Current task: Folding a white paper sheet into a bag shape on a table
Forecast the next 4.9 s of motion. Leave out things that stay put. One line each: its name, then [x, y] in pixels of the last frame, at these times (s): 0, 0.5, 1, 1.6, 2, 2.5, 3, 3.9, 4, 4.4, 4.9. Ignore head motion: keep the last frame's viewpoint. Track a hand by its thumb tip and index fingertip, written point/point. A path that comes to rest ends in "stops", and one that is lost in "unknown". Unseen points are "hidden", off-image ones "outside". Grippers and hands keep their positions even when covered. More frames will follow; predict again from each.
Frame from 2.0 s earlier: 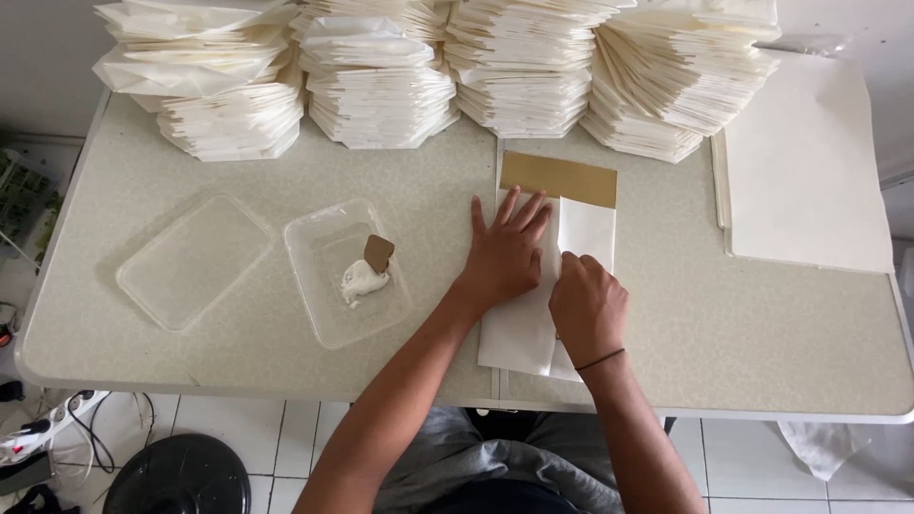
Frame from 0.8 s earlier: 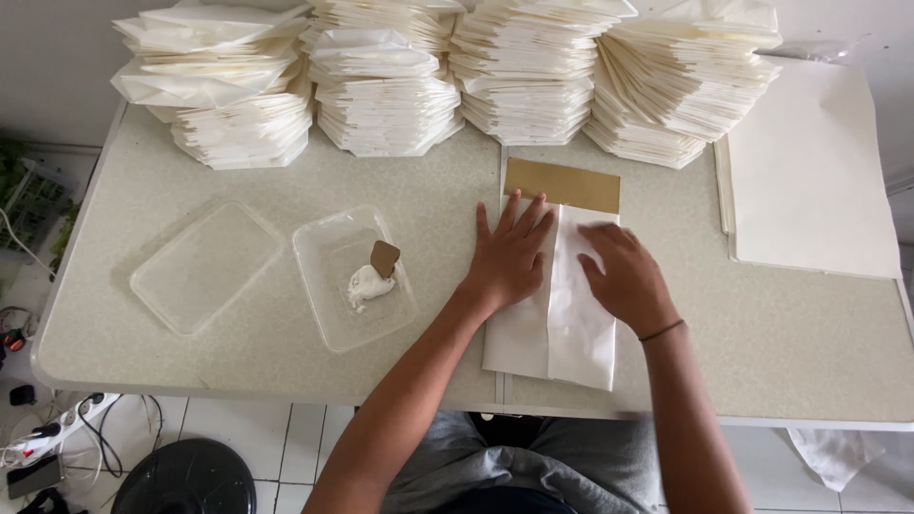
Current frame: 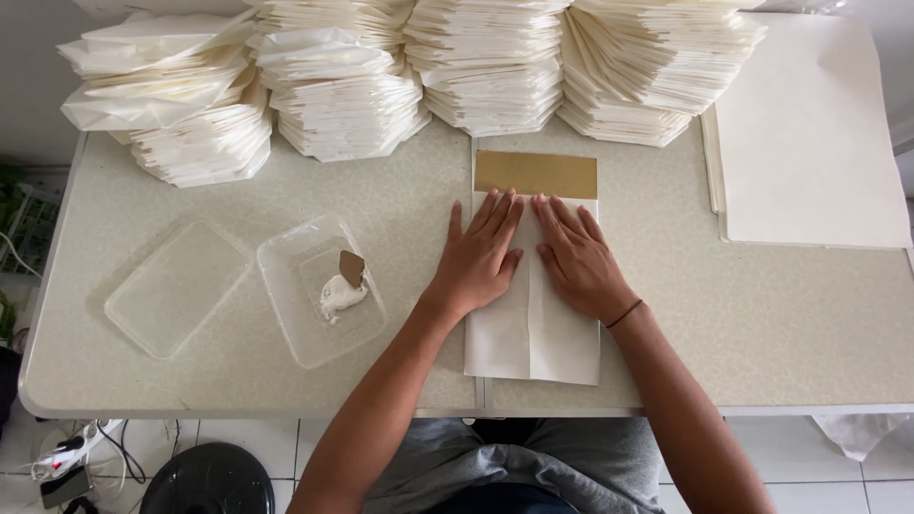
left hand: [518, 253]/[521, 202] [520, 247]/[520, 207] [523, 245]/[519, 209] [524, 248]/[520, 208] [524, 248]/[519, 209] [525, 259]/[521, 210] [526, 280]/[520, 223] [526, 277]/[519, 223] [527, 275]/[519, 221] [515, 259]/[519, 216] [506, 256]/[516, 213]
right hand: [540, 246]/[535, 200] [529, 273]/[529, 224] [530, 293]/[522, 245] [536, 341]/[516, 297] [546, 357]/[522, 309] [547, 362]/[526, 312] [550, 371]/[522, 332] [540, 437]/[511, 371] [548, 456]/[516, 393] [528, 339]/[516, 279] [543, 429]/[512, 366]

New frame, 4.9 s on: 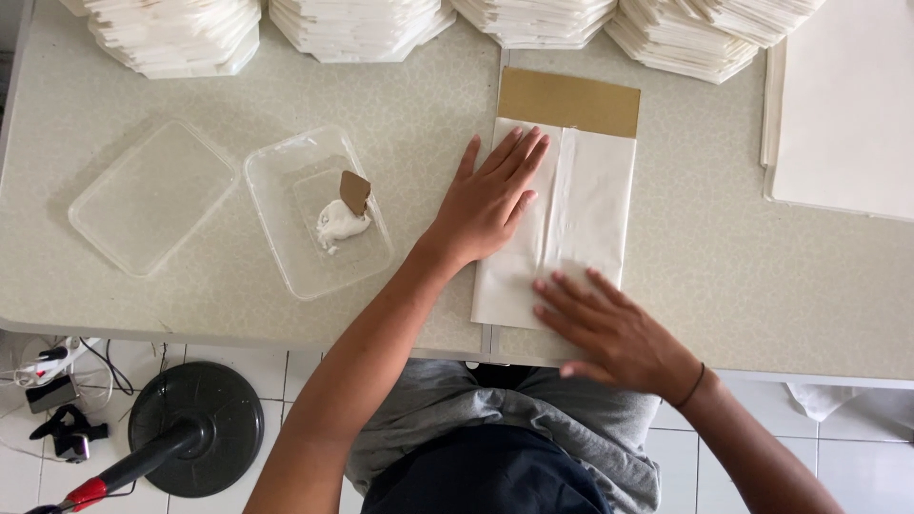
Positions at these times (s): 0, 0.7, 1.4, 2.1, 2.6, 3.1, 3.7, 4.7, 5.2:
left hand: [530, 192]/[548, 143] [525, 193]/[550, 139] [526, 192]/[546, 139] [530, 190]/[526, 123] [535, 177]/[534, 176] [527, 187]/[539, 170] [532, 185]/[543, 167] [530, 182]/[540, 169] [535, 201]/[551, 185]
right hand: [553, 377]/[525, 312] [549, 207]/[550, 151] [564, 165]/[573, 104] [530, 76]/[551, 38] [570, 192]/[563, 176] [580, 175]/[567, 159] [568, 264]/[552, 219] [552, 350]/[552, 319] [562, 345]/[594, 305]

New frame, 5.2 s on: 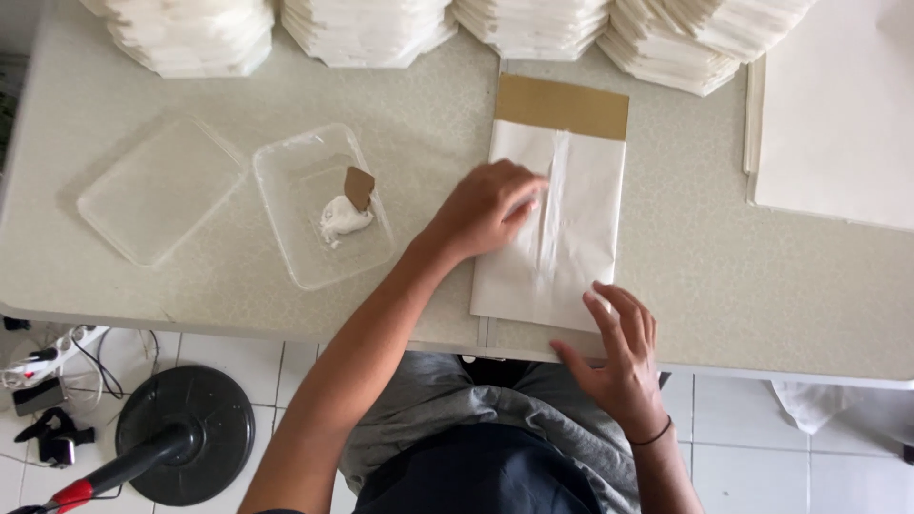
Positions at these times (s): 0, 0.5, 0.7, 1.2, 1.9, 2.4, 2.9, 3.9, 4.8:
white paper bag folded around a brown cardboard template: [551, 207] [557, 210] [555, 211] [554, 208] [556, 204] [558, 195] [555, 186] [553, 173] [547, 175]
left hand: [530, 202]/[545, 186] [510, 332]/[517, 282] [500, 320]/[517, 282] [501, 294]/[528, 261] [513, 274]/[525, 246] [520, 255]/[525, 244] [528, 241]/[526, 235] [527, 230]/[543, 184] [534, 201]/[531, 190]
right hand: [555, 340]/[585, 299] [575, 326]/[576, 303] [584, 322]/[569, 299] [582, 309]/[568, 252] [582, 276]/[573, 241] [576, 248]/[582, 214] [541, 294]/[538, 262] [557, 263]/[546, 221] [585, 211]/[586, 200]

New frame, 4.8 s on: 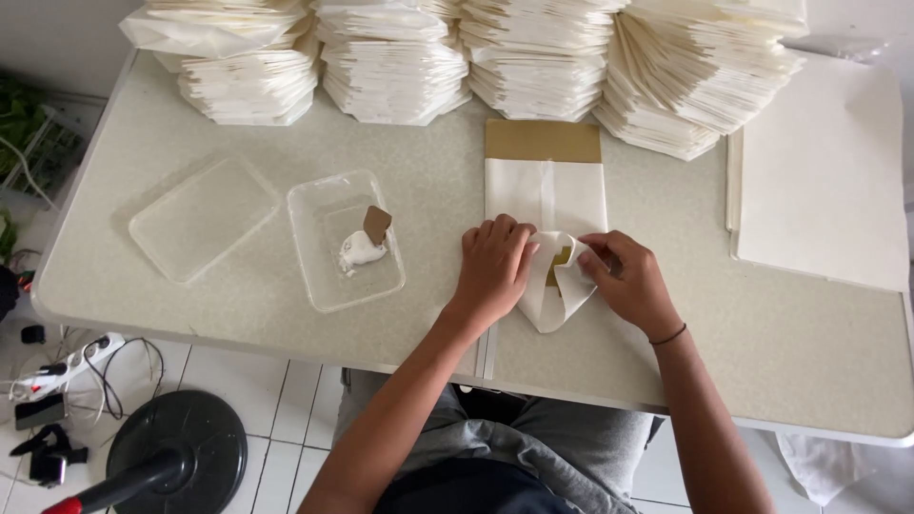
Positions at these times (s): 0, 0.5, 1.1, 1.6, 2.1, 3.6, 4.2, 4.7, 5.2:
left hand: [533, 245]/[531, 236] [545, 255]/[545, 254] [540, 247]/[554, 229] [545, 240]/[549, 232] [535, 241]/[542, 226] [532, 231]/[535, 209] [527, 230]/[531, 219] [521, 294]/[531, 259] [488, 310]/[533, 308]
right hand: [579, 256]/[581, 247] [567, 267]/[567, 270] [556, 260]/[559, 252] [560, 240]/[556, 258] [560, 246]/[555, 264] [564, 255]/[558, 273] [563, 254]/[580, 242] [543, 315]/[548, 272] [544, 326]/[534, 280]

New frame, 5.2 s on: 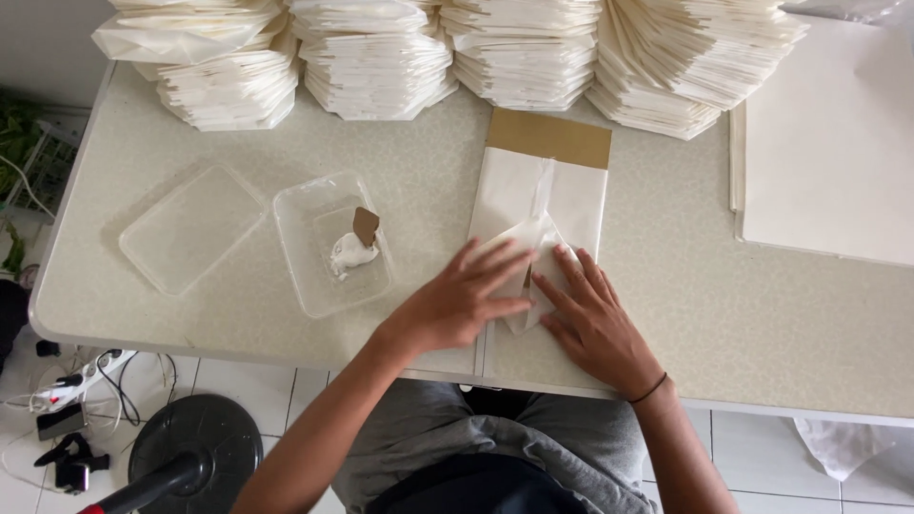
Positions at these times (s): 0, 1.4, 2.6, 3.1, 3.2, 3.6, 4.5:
left hand: [484, 307]/[530, 304] [494, 342]/[514, 305] [500, 305]/[512, 258] [486, 312]/[511, 315] [498, 312]/[514, 314] [515, 307]/[528, 289] [504, 300]/[482, 244]
right hand: [542, 321]/[530, 274] [526, 298]/[523, 295] [528, 323]/[535, 269] [537, 335]/[523, 324] [530, 330]/[528, 322] [523, 316]/[531, 297] [531, 310]/[546, 263]

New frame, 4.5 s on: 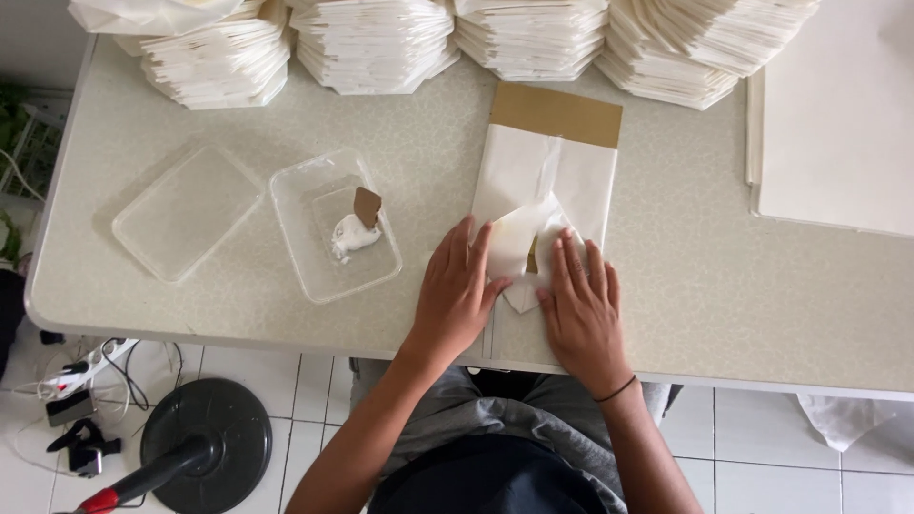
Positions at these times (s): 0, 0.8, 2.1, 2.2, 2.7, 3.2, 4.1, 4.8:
left hand: [511, 281]/[488, 224] [526, 280]/[515, 220] [527, 205]/[522, 208] [528, 198]/[520, 205] [508, 245]/[523, 236] [523, 262]/[522, 215] [510, 292]/[524, 266] [517, 264]/[526, 224]
right hand: [539, 290]/[555, 242] [557, 263]/[571, 219] [564, 216]/[569, 230] [554, 217]/[566, 228] [546, 215]/[565, 229] [548, 297]/[541, 255] [540, 297]/[532, 251] [539, 284]/[535, 235]

